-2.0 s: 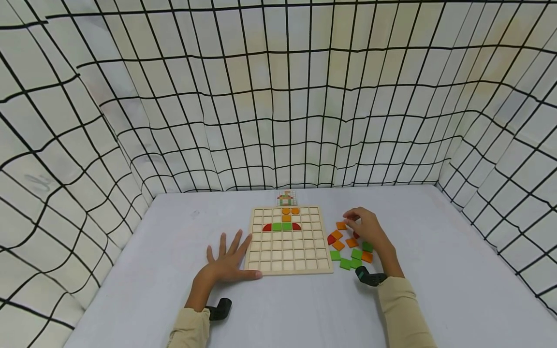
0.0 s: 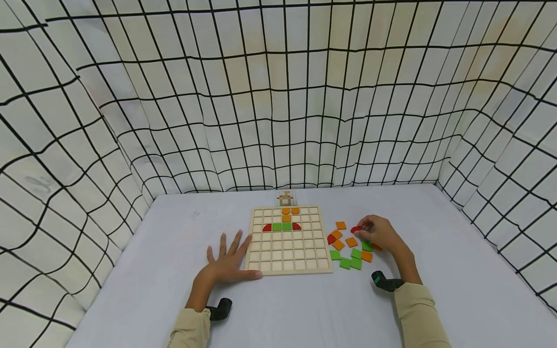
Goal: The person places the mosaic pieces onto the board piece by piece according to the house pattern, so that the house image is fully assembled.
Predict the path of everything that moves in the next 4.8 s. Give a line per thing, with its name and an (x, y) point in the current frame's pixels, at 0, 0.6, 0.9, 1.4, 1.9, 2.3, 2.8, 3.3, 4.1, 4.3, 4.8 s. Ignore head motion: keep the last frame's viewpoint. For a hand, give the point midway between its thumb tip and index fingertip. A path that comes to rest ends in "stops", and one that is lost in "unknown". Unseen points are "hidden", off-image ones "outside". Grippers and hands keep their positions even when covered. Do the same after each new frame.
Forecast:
red quarter-circle tile: (356, 229) (349, 224) (336, 222) (310, 224) (288, 230) (276, 233) (262, 235) (257, 236) stops
right hand: (346, 230) (338, 225) (326, 224) (299, 224) (278, 231) (265, 233) (252, 234) stops

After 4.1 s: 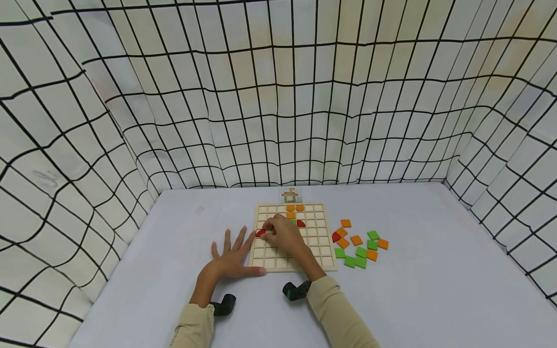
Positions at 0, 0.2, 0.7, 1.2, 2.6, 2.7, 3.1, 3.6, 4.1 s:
right hand: (253, 232) (253, 232) (253, 232) (254, 232) (297, 218) (305, 217) (327, 217) (335, 222) (337, 222)

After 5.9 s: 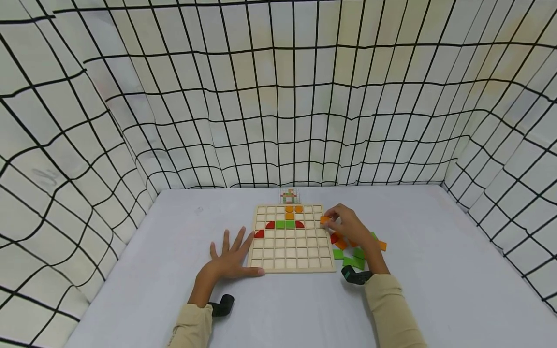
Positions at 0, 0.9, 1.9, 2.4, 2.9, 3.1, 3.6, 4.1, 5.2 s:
orange square tile: (326, 220) (291, 229) (271, 232) stops
right hand: (314, 219) (279, 230) (260, 232) (260, 232) (260, 232) (260, 231) (260, 231) (260, 232) (278, 224)

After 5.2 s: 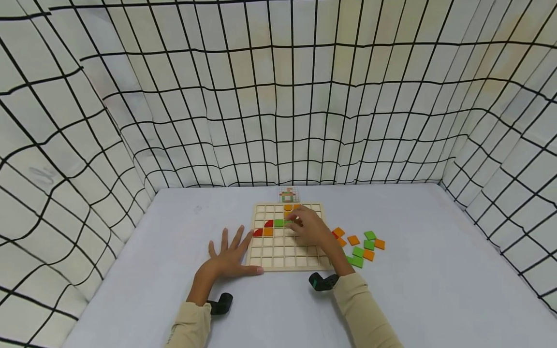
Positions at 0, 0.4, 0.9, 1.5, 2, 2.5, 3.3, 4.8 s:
orange square tile: (339, 232) (339, 232) (339, 232) (339, 232) (339, 228) (340, 227) (329, 223) (286, 229)
right hand: (276, 223) (296, 218) (318, 219) (329, 229) (329, 227) (329, 227) (317, 224) (274, 230)

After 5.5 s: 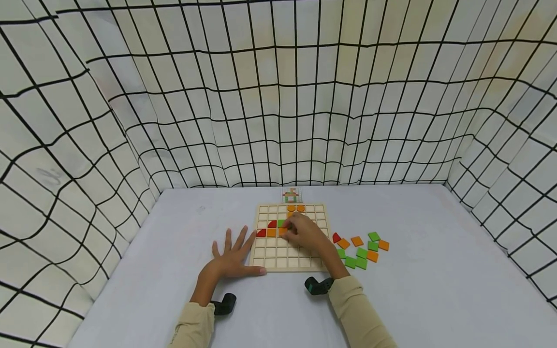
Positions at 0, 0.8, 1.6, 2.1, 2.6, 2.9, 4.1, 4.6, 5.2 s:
right hand: (272, 232) (272, 232) (272, 232) (272, 231) (279, 228) (287, 225) (334, 229) (347, 237) (345, 237)

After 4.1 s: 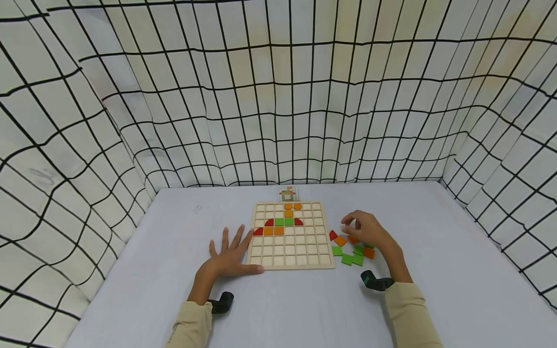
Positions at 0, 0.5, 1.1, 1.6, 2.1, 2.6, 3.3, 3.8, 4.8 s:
orange square tile: (353, 240) (353, 239) (353, 236) (353, 235) (350, 231) (335, 228) (310, 229) (299, 229) (289, 229)
right hand: (331, 226) (343, 235) (342, 234) (342, 234) (339, 231) (323, 229) (299, 229) (287, 229) (277, 230)

